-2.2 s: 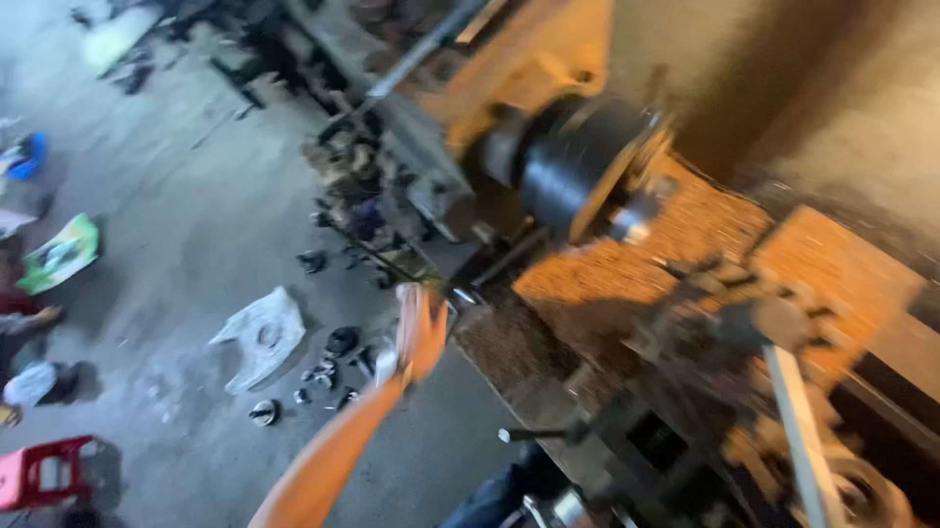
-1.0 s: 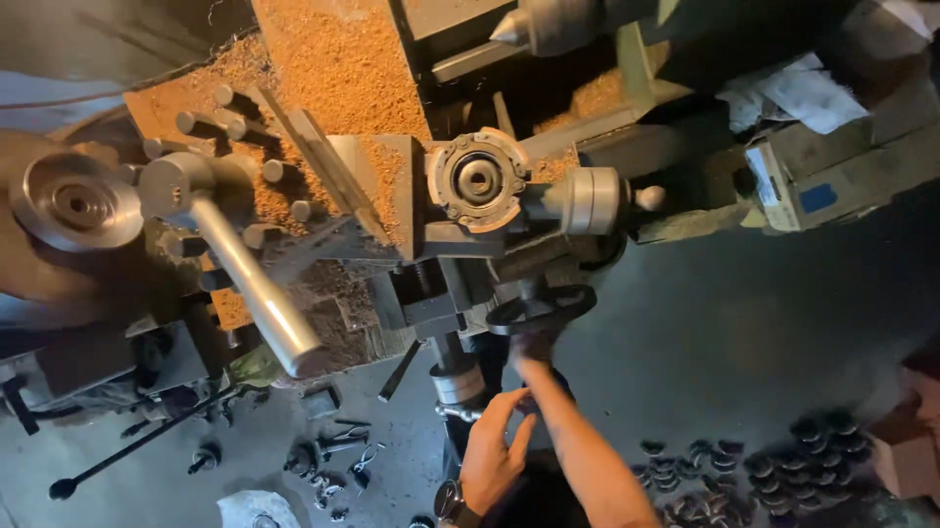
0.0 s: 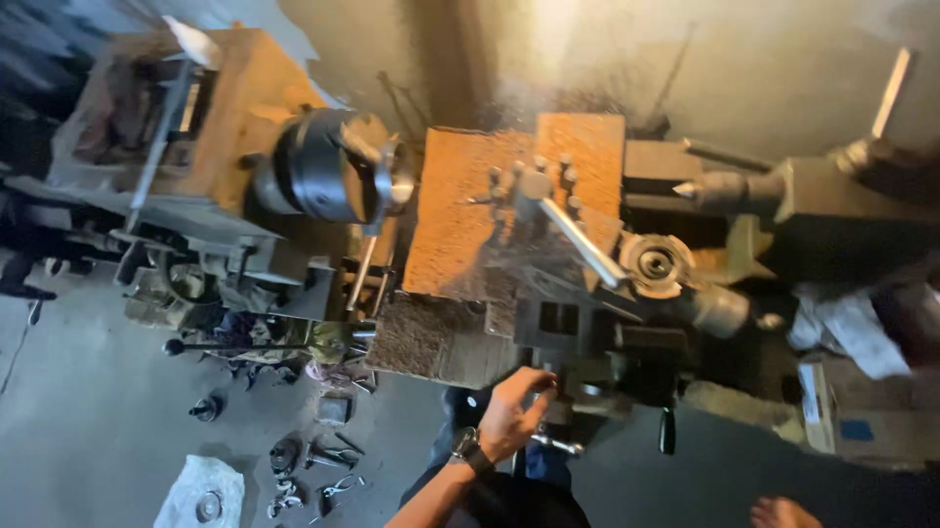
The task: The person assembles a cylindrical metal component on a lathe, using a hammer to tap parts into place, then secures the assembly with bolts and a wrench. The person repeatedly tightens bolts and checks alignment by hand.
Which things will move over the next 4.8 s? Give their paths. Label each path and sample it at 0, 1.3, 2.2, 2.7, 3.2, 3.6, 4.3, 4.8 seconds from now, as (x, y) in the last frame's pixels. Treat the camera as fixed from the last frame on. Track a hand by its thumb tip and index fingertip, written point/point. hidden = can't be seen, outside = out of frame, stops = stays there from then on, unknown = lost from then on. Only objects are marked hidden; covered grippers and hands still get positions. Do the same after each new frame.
T-handle chuck key: (380, 296) (380, 296) (376, 289) (202, 189) (309, 75) hidden hidden (315, 117)
small dark metal ring: hidden (438, 219) (389, 258) (365, 277) (421, 289) hidden hidden hidden
left hand: (551, 393)/(551, 378) (341, 116)/(332, 118) (373, 303)/(380, 309) (215, 177)/(209, 180) (321, 71)/(295, 62) (320, 74)/(309, 87) (356, 60)/(358, 77) (341, 138)/(317, 113)
right hand: (782, 487)/(777, 491) (442, 214)/(445, 206) (385, 298)/(388, 292) (370, 275)/(369, 270) (434, 282)/(431, 277) (368, 73)/(386, 90) (136, 20)/(160, 27) outside

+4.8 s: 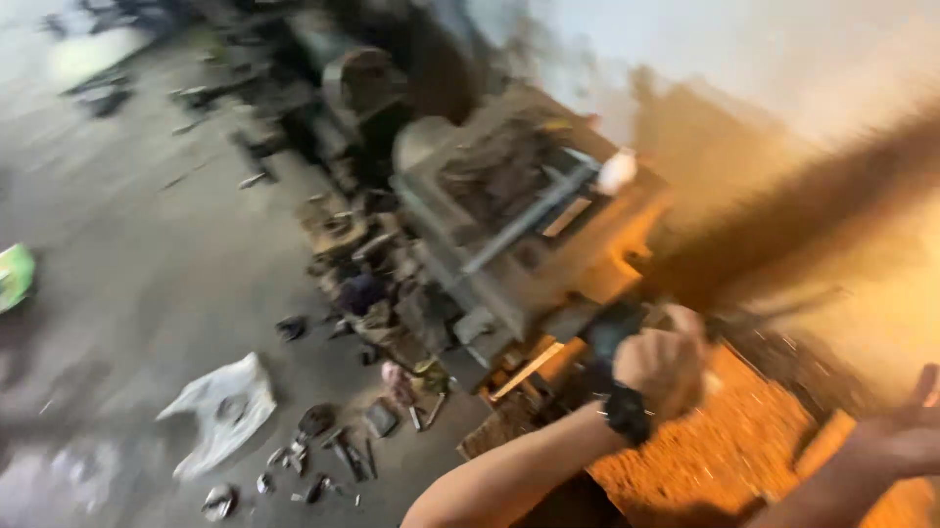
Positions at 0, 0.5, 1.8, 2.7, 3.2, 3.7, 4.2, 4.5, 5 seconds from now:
T-handle chuck key: (668, 323) (672, 340) (667, 344) (667, 344) (667, 344) (677, 341) (691, 322) (671, 313) (661, 325)
round steel pulley disc: (689, 393) (689, 393) (590, 511) outside outside outside stops
left hand: (671, 352)/(664, 312) (659, 349)/(651, 306) (573, 490)/(619, 487) outside outside (558, 389)/(582, 396) (596, 311)/(613, 301) (657, 226)/(676, 245) (602, 407)/(624, 408)
right hand: (702, 158)/(697, 153) (756, 369)/(783, 372) (617, 513)/(602, 492) outside outside outside (552, 527)/(557, 516) outside outside

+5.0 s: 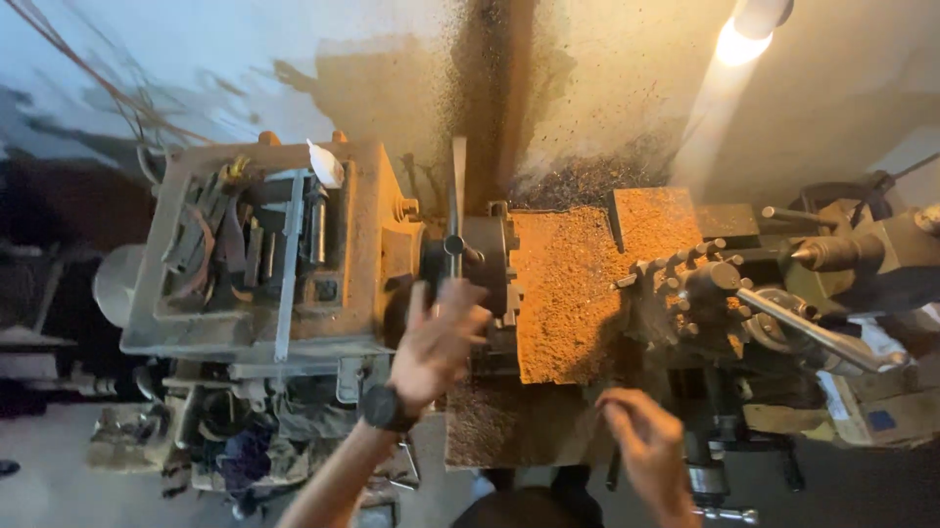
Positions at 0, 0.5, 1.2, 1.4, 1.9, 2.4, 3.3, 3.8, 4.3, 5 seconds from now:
T-handle chuck key: (455, 245) (492, 241) (459, 236) (493, 248) (476, 250) (473, 244) (464, 242) (456, 235) (461, 235) (473, 242)
left hand: (484, 337)/(496, 322) (479, 274)/(450, 232) (493, 262)/(477, 247) (494, 261)/(484, 244) (496, 262)/(484, 243) (497, 269)/(479, 248) (487, 256)/(483, 250) (493, 256)/(480, 245) (488, 255)/(475, 242) (492, 261)/(477, 247)
right hand: (603, 403)/(597, 391) (508, 224)/(513, 174) (439, 316)/(416, 233) (525, 250)/(512, 206) (510, 292)/(531, 220) (483, 305)/(469, 233) (461, 283)/(459, 212) (435, 369)/(420, 278) (416, 350)/(401, 264) (475, 224)/(496, 153)

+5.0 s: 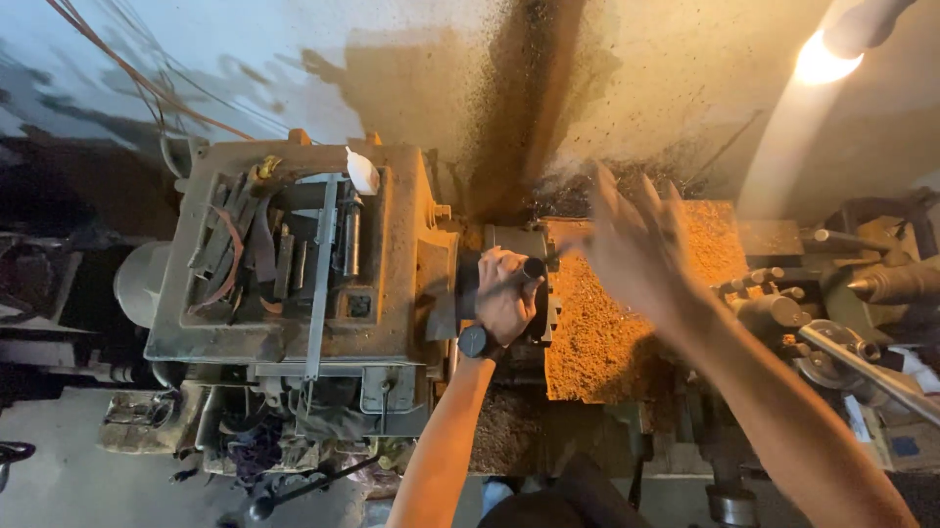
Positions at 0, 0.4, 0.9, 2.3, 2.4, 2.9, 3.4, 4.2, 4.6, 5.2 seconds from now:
T-handle chuck key: (533, 267) (521, 271) (521, 278) (525, 274) (524, 261) (506, 266) (491, 275) (506, 275) (506, 278) (501, 280)
small dark metal ring: hidden hidden hidden hidden hidden hidden (580, 405) (553, 313) (544, 307) (533, 299)
round lathe chuck: (517, 279) (516, 303) (513, 310) (520, 289) stops
left hand: (535, 277)/(519, 260) (535, 273)/(525, 259) (537, 269)/(524, 256) (527, 280)/(520, 262) (523, 284)/(513, 262) (535, 365)/(540, 337) (476, 367)/(471, 348) (459, 345)/(453, 316) (638, 284)/(624, 272) (631, 302)/(634, 267)
right hand: (531, 245)/(564, 172) (486, 227)/(483, 173) (480, 244)/(464, 186) (559, 387)/(587, 330) (515, 413)/(551, 353) (614, 381)/(601, 364) (588, 397)/(575, 394) (555, 315)/(551, 304) (549, 312)/(550, 299) (557, 304)/(559, 300)

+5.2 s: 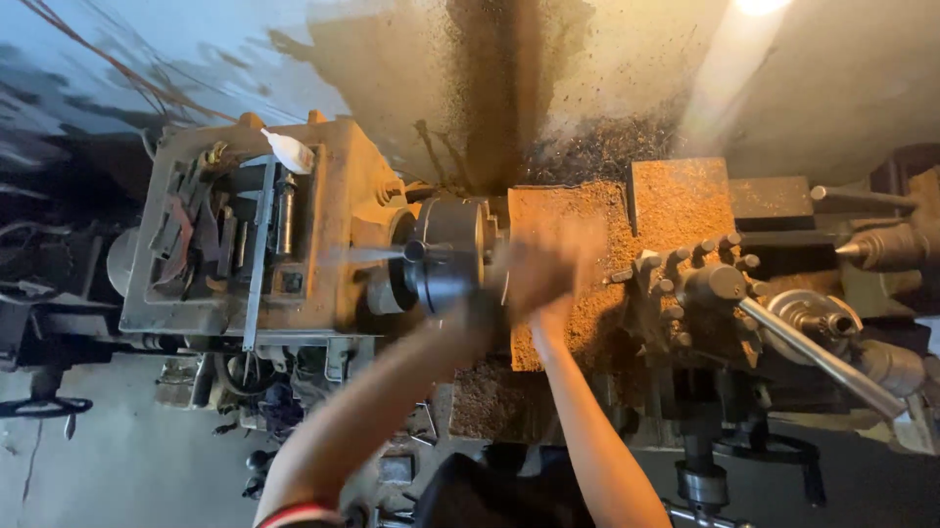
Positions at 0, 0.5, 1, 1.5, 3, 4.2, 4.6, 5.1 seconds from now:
cylindrical steel shaft: (284, 217) (284, 217) (284, 217) (284, 217) (284, 217) (284, 217) (284, 217) (303, 182)
small dark metal ring: (501, 270) (497, 265) (504, 262) hidden (514, 322) (531, 321) (528, 349) (521, 362)
left hand: (549, 272)/(557, 235) (315, 285)/(352, 260) (471, 330)/(488, 298) (385, 129)/(398, 133) (433, 350)/(419, 322) (516, 103)/(509, 73) (243, 171)/(235, 162) (304, 203)/(295, 205)
right hand: (517, 275)/(524, 270) (506, 264)/(507, 265) (518, 264)/(507, 262) (532, 258)/(521, 267) (528, 310)/(518, 310) (542, 312)/(533, 306) (535, 333)/(526, 327) (529, 347)/(521, 341)

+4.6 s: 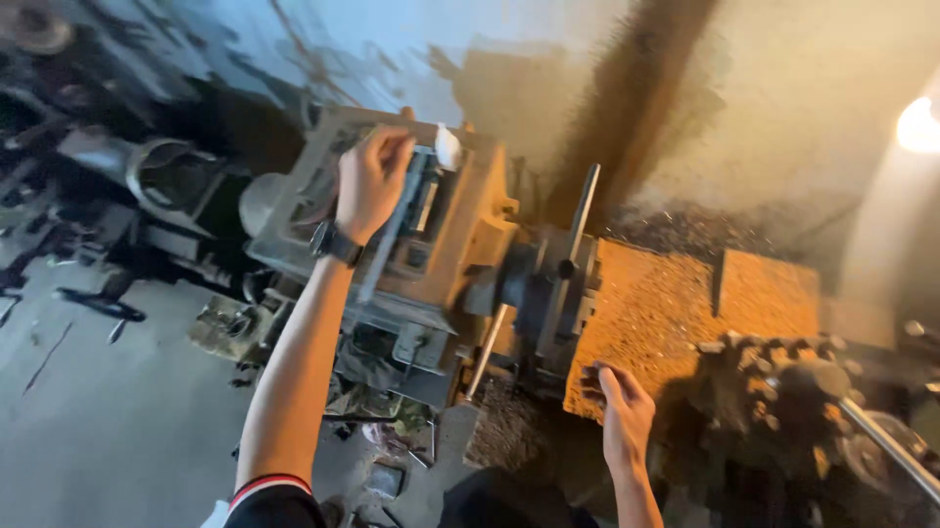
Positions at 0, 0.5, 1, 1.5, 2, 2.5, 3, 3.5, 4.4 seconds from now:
cylindrical steel shaft: (426, 202) (426, 175) (395, 317) (627, 440) (663, 430) (648, 419) (643, 416) (645, 426) (367, 431)
small dark metal ring: (592, 383) (587, 392) (525, 458) (662, 455) (694, 442) (675, 432) (669, 428) (689, 444) hidden
left hand: (421, 147)/(414, 137) (419, 193)/(411, 192) (382, 335)/(390, 319) (601, 451)/(616, 427) (638, 439)/(652, 415) (624, 425)/(637, 406) (620, 423)/(634, 402) (625, 430)/(635, 410) (363, 452)/(390, 441)
right hand: (604, 369)/(593, 362) (601, 379)/(591, 372) (552, 435)/(541, 427) (670, 470)/(662, 454) (707, 461)/(705, 438) (688, 447)/(686, 423) (687, 440)/(682, 418) (669, 457)/(674, 422) (438, 209)/(435, 208)

